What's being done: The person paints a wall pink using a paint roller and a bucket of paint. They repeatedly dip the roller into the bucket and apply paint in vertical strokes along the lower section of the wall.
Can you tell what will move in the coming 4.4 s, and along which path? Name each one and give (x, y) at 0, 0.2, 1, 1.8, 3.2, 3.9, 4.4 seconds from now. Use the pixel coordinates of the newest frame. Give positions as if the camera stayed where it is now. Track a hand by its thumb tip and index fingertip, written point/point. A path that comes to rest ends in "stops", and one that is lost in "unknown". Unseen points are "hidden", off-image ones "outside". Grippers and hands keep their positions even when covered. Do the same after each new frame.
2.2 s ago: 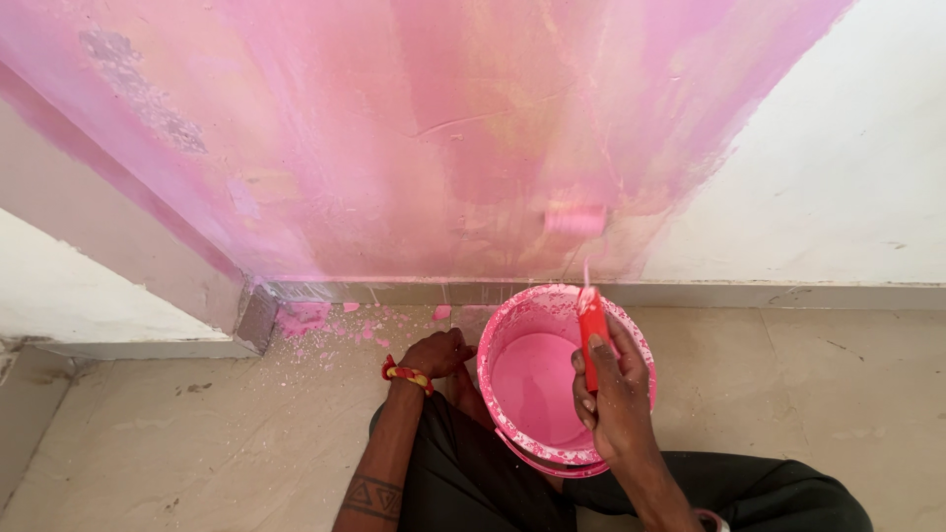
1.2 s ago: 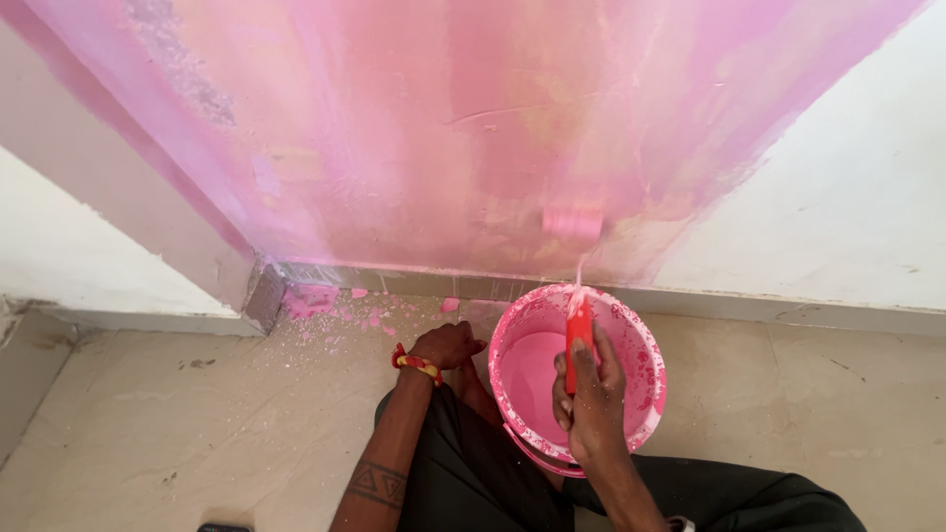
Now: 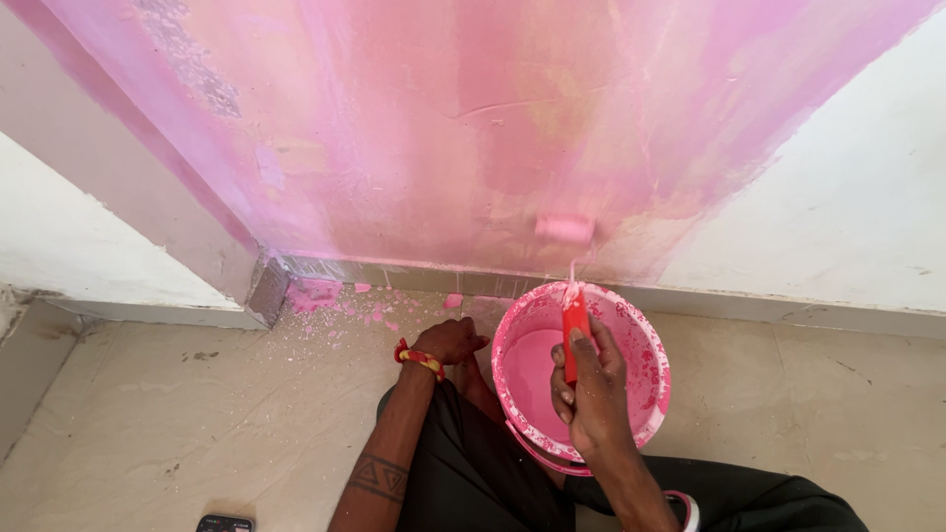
small paint roller with red handle: (573, 303) (590, 267) (572, 260) (547, 270) (528, 262) (567, 259) (577, 268)
right hand: (576, 332)/(574, 308) (587, 320)/(594, 280) (565, 309)/(571, 271) (543, 312)/(544, 281) (524, 309)/(525, 277) (567, 307)/(564, 284) (586, 311)/(572, 291)

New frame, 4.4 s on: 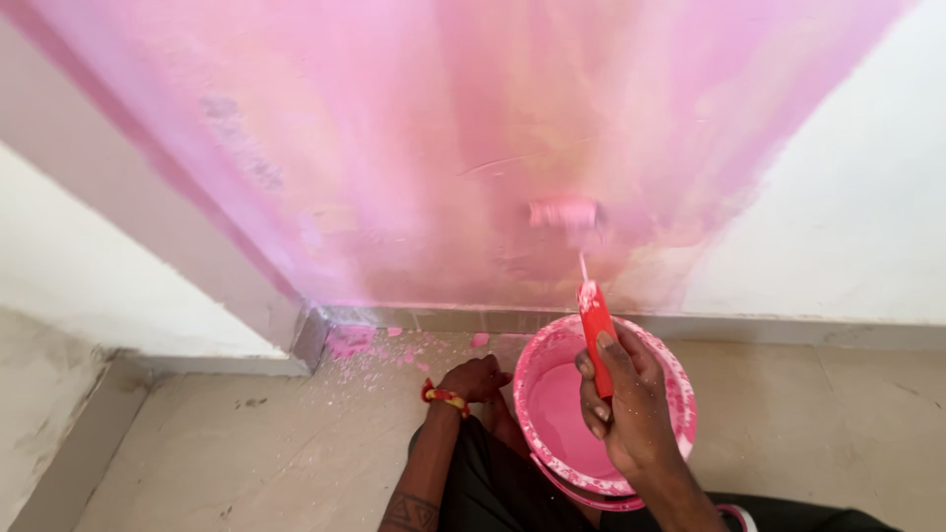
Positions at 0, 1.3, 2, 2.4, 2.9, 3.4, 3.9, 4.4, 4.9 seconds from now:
small paint roller with red handle: (591, 301) (648, 342) (657, 330) (679, 305) (655, 346) (675, 329) (691, 315) (661, 344) (715, 327)
left hand: (515, 375)/(497, 375) (488, 382)/(494, 369) (498, 381)/(486, 379) (506, 379)/(491, 378) (506, 378)/(491, 376) (506, 380)/(491, 377) stops
right hand: (603, 343)/(590, 324) (658, 378)/(649, 358) (667, 365)/(651, 340) (691, 350)/(677, 324) (669, 372)/(653, 363) (688, 366)/(674, 344) (705, 356)/(690, 335) (680, 362)/(667, 365) (728, 362)/(707, 347)

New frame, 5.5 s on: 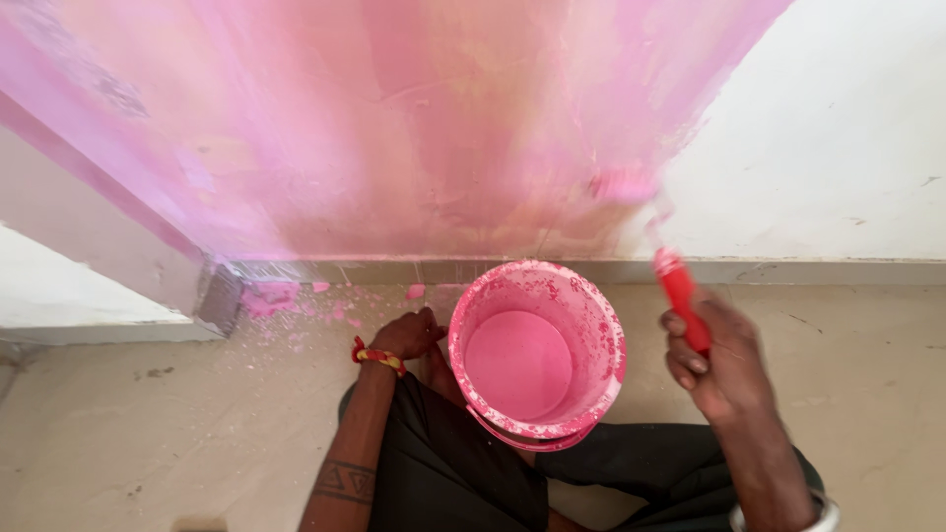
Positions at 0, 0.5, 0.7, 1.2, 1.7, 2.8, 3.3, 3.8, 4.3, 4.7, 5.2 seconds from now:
small paint roller with red handle: (670, 267) (675, 279) (644, 302) (688, 272) (681, 275) (638, 263) (640, 249) (626, 247) (591, 248) (613, 233) (620, 215)
left hand: (450, 328)/(432, 328) (451, 332)/(433, 333) (450, 330)/(431, 331) (452, 331)/(434, 332) (452, 333)/(433, 334) (463, 328)/(442, 327) (466, 329)/(445, 326) (469, 328)/(447, 322) (473, 326)/(449, 321) (481, 324)/(458, 318) (485, 325)/(462, 319)
right hand: (702, 298)/(685, 297) (692, 312)/(674, 296) (664, 321)/(653, 324) (721, 304)/(696, 296) (702, 305)/(676, 301) (675, 263)/(658, 273) (688, 246)/(661, 258) (667, 234)/(657, 249) (621, 230)/(613, 244) (658, 218)/(637, 234) (682, 199)/(647, 219)

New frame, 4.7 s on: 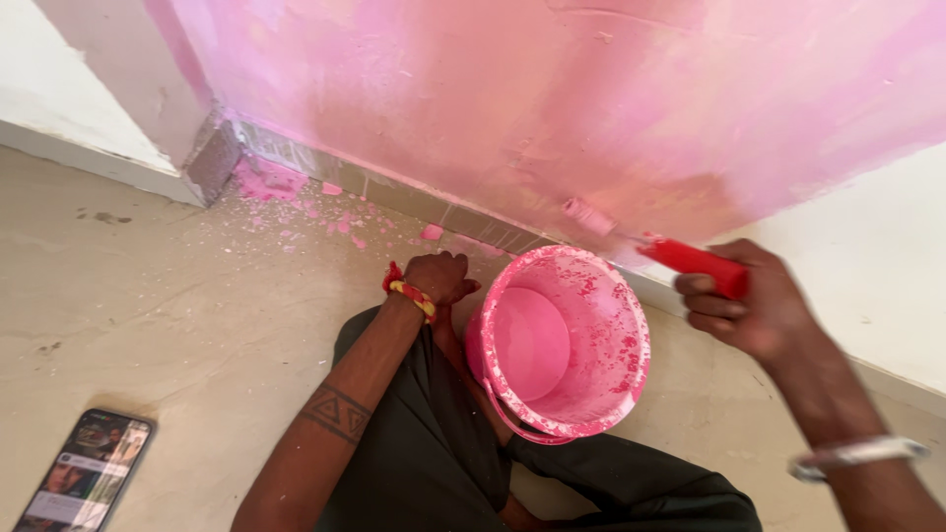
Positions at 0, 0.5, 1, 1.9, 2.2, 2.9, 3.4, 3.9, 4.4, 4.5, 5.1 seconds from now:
small paint roller with red handle: (661, 250) (685, 237) (609, 229) (761, 232) (714, 298) (643, 296) (667, 275) (663, 273) (665, 274) (639, 284) (648, 282)
left hand: (479, 286)/(455, 270) (483, 288)/(458, 273) (481, 286)/(458, 272) (472, 284)/(449, 268) (458, 278)/(436, 269) (439, 267)/(421, 261) stops
right hand: (714, 253)/(685, 260) (758, 247)/(711, 251) (659, 223)/(645, 235) (858, 273)/(791, 269) (734, 348)/(716, 310) (636, 344)/(646, 309) (669, 324)/(663, 287) (661, 318)/(655, 290) (665, 314)/(663, 284) (647, 317)/(642, 290) (654, 316)/(654, 293)

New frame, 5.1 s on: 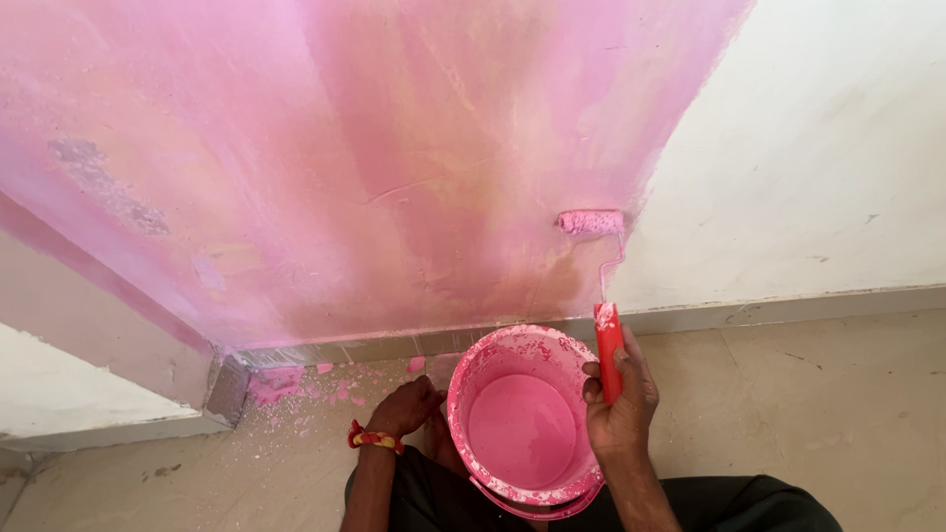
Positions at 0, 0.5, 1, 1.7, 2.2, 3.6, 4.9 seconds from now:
small paint roller with red handle: (606, 321) (613, 310) (640, 258) (627, 266) (655, 192) (587, 336) (656, 378)
right hand: (623, 348)/(621, 326) (630, 340)/(625, 316) (658, 303)/(650, 272) (641, 306)/(634, 276) (671, 244)/(665, 205) (605, 372)/(591, 351) (678, 419)/(671, 384)

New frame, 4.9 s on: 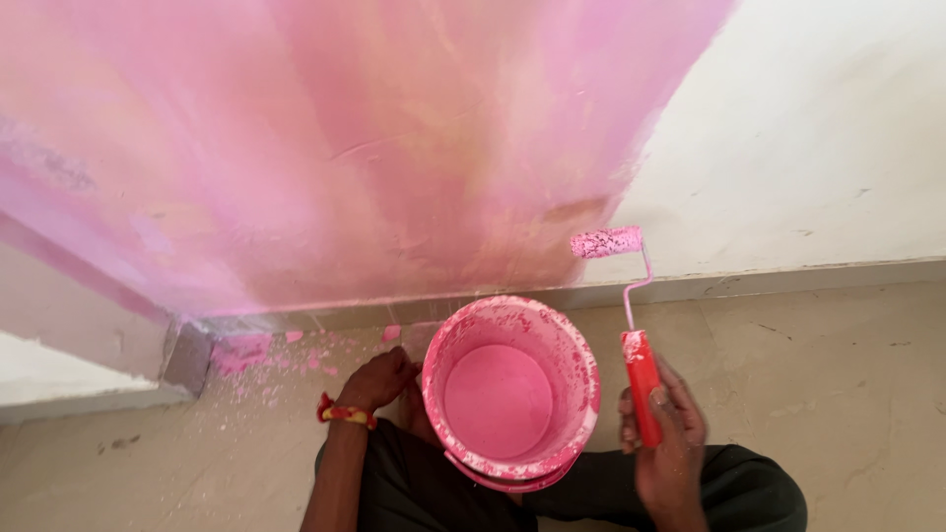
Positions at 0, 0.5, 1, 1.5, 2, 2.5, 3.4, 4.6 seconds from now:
small paint roller with red handle: (636, 349) (556, 387) (581, 369) (533, 388) (613, 375) (666, 390) (643, 186) (599, 266)
right hand: (656, 390)/(650, 354) (575, 401)/(563, 371) (610, 394)/(604, 364) (542, 400)/(534, 382) (651, 393)/(649, 365) (705, 424)/(668, 394) (669, 246)/(634, 221) (624, 303)/(584, 305)

